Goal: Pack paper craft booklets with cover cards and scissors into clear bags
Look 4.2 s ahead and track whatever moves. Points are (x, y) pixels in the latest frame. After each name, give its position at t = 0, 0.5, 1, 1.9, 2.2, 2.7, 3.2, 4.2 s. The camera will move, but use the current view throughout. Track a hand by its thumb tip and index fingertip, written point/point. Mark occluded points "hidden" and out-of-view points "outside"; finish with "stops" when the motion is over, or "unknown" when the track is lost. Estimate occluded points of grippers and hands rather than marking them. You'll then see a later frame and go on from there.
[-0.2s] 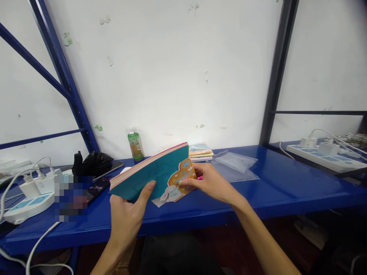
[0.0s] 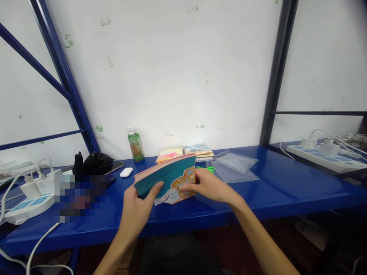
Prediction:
teal paper craft booklet: (163, 174) (165, 177) (164, 177) (163, 176) (158, 173) stops
clear plastic bag: (235, 161) (235, 161) (235, 160) (232, 148) (218, 146) (191, 151) (192, 158) (198, 151)
left hand: (165, 181)/(159, 180) (175, 184)/(164, 176) (175, 185)/(169, 181) (173, 185)/(168, 181) (166, 182)/(162, 174) stops
right hand: (180, 187)/(178, 186) (182, 187)/(186, 190) (217, 155)/(216, 158) (246, 151)/(244, 147) (237, 146)/(231, 140) (219, 158)/(210, 154) (215, 160)/(211, 144) (225, 145)/(224, 139)

